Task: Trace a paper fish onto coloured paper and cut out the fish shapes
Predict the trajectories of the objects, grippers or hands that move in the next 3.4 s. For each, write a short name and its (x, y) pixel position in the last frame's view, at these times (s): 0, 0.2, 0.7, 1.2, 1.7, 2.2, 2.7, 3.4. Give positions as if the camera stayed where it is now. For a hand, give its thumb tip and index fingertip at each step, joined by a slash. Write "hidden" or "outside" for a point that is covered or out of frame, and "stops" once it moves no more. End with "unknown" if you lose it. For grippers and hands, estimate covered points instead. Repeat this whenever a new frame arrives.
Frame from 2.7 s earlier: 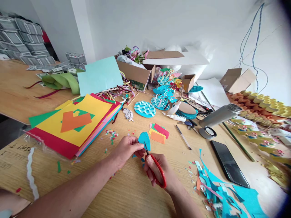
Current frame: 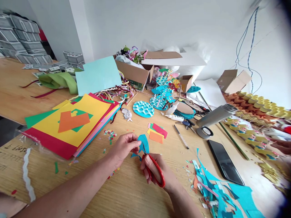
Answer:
left hand: (144, 142)/(140, 144) (142, 139)/(139, 140) (144, 147)/(143, 144) (145, 145)/(142, 145) (144, 148)/(141, 150) (144, 149)/(141, 151) (144, 148)/(142, 151) (145, 148)/(143, 151)
right hand: (143, 156)/(142, 170) (145, 154)/(141, 168) (153, 149)/(144, 168) (148, 155)/(142, 170) (148, 156)/(144, 171) (146, 157)/(144, 171) stops

